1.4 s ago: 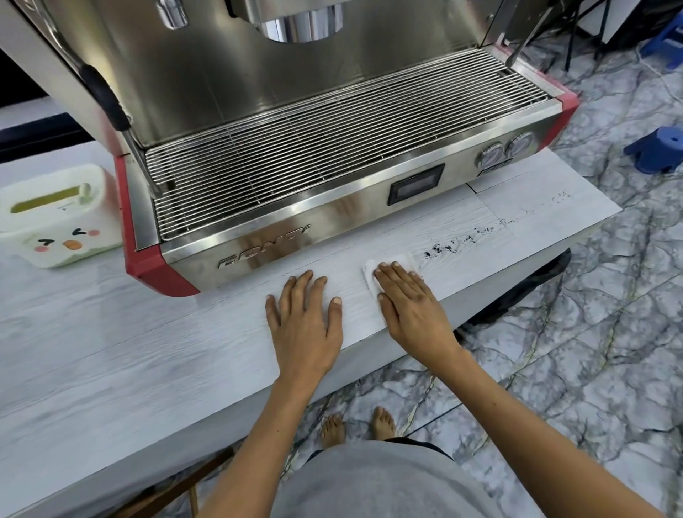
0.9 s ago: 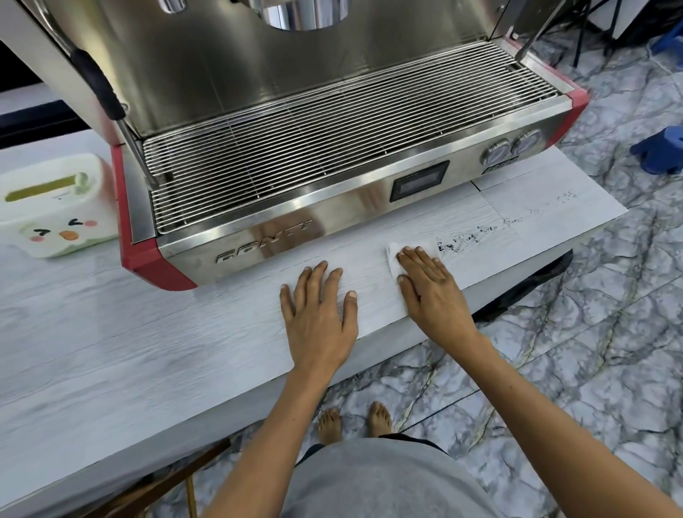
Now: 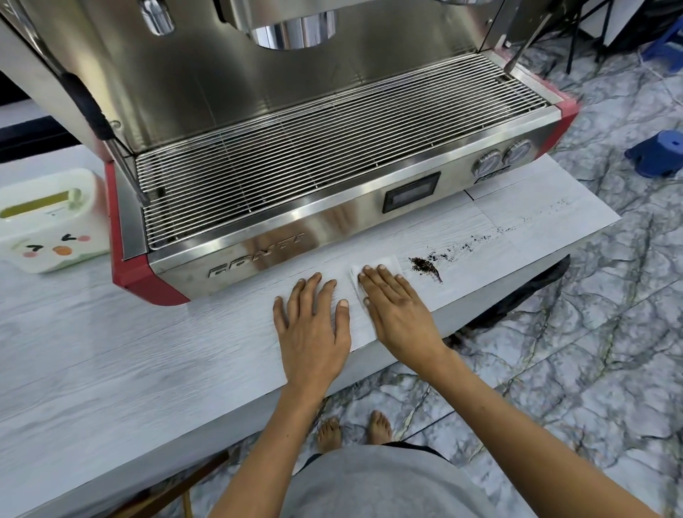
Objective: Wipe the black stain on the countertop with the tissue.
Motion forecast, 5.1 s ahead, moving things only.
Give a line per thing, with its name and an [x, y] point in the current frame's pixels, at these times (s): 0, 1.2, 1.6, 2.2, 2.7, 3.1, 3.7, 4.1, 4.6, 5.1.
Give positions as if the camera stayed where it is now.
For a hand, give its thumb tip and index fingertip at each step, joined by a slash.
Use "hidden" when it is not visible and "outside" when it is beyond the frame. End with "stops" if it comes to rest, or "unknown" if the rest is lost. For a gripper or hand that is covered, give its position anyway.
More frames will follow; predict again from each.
white tissue: [374, 277] [409, 260] [391, 277] [403, 274] [424, 256] [434, 250] [451, 244] [412, 264] [433, 245] [453, 243]
left hand: [340, 303]/[330, 284] [339, 302]/[330, 285] [337, 302]/[331, 285] [339, 306]/[331, 284] [354, 301]/[341, 280] [388, 285]/[372, 264] stops
right hand: [370, 299]/[365, 276] [416, 275]/[409, 260] [399, 293]/[389, 276] [410, 295]/[402, 273] [429, 277]/[423, 256] [440, 268]/[433, 248] [458, 254]/[447, 240] [418, 282]/[408, 263] [435, 262]/[430, 246] [454, 259]/[447, 243]

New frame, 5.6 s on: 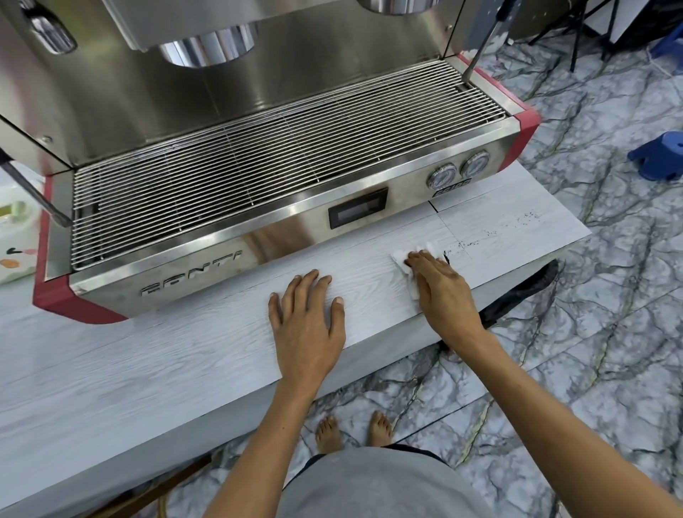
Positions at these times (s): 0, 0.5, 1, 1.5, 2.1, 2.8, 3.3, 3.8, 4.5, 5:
white tissue: [411, 262] [404, 268] [422, 261] [428, 260] [407, 259] [442, 242] [442, 248] [408, 244] [453, 240] [468, 238]
left hand: [334, 301]/[326, 280] [334, 301]/[327, 280] [342, 299]/[329, 280] [371, 286]/[359, 268] [368, 286]/[361, 268] [381, 282]/[368, 263] [386, 273]/[375, 257] stops
right hand: [420, 272]/[411, 261] [402, 293]/[397, 273] [427, 280]/[413, 264] [436, 270]/[424, 254] [408, 279]/[405, 260] [443, 262]/[435, 245] [448, 262]/[438, 246] [407, 265]/[407, 246] [450, 261]/[446, 242] [473, 246]/[462, 232]

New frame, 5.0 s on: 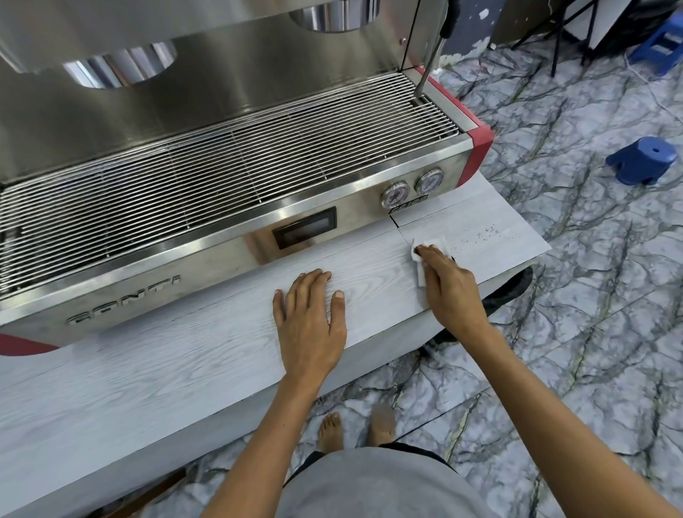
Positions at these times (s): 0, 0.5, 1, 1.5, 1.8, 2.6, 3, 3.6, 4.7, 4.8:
white tissue: [426, 255] [401, 265] [418, 259] [435, 253] [431, 251] [449, 244] [426, 253] [426, 246] [460, 237] [461, 236]
left hand: [335, 294]/[327, 275] [354, 293]/[342, 273] [370, 287]/[357, 267] [366, 287]/[354, 267] [368, 288]/[356, 269] [369, 288]/[356, 269] [372, 293]/[358, 271] [385, 284]/[369, 263] [413, 274]/[389, 244] [413, 275]/[390, 245]
right hand: [430, 264]/[421, 249] [398, 293]/[396, 271] [421, 286]/[411, 265] [437, 279]/[425, 260] [431, 277]/[422, 259] [451, 266]/[441, 249] [420, 277]/[418, 256] [425, 270]/[421, 249] [460, 256]/[450, 241] [462, 254]/[451, 240]

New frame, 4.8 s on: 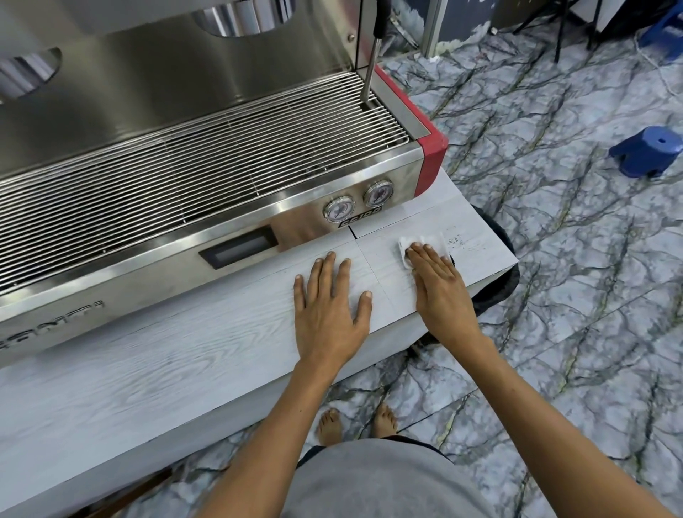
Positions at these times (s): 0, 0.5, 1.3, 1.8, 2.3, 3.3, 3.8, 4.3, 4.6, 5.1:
white tissue: [419, 249] [408, 258] [405, 244] [418, 252] [425, 245] [419, 249] [426, 251] [455, 234] [472, 216] [492, 200]
left hand: [365, 293]/[343, 259] [366, 292]/[344, 260] [366, 292]/[344, 261] [365, 292]/[344, 261] [364, 292]/[344, 261] [366, 290]/[346, 261] [368, 289]/[348, 261] [408, 271]/[383, 246] [422, 261]/[395, 239] [422, 260]/[396, 240]
right hand: [419, 270]/[411, 252] [407, 283]/[398, 261] [399, 267]/[395, 247] [411, 278]/[408, 257] [421, 268]/[415, 248] [424, 274]/[415, 252] [437, 272]/[424, 252] [467, 252]/[454, 235] [481, 241]/[464, 221] [510, 210]/[498, 192]

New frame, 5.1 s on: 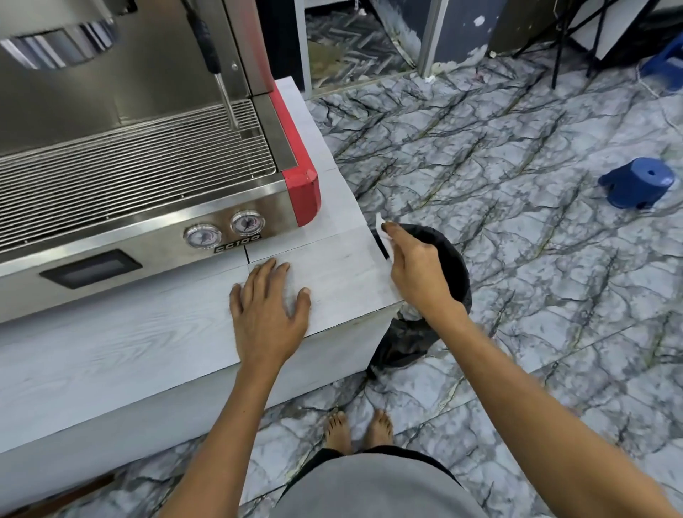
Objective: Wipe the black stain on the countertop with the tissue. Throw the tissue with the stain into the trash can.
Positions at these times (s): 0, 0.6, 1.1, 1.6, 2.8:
white tissue: [383, 234] [352, 252] [382, 246] [341, 272] [465, 249]
left hand: [301, 291]/[284, 267] [298, 292]/[283, 267] [298, 292]/[283, 268] [300, 293]/[284, 269] [461, 266]/[445, 248]
right hand: [399, 245]/[390, 226] [343, 278]/[339, 259] [396, 247]/[389, 232] [325, 292]/[332, 265] [473, 256]/[467, 247]

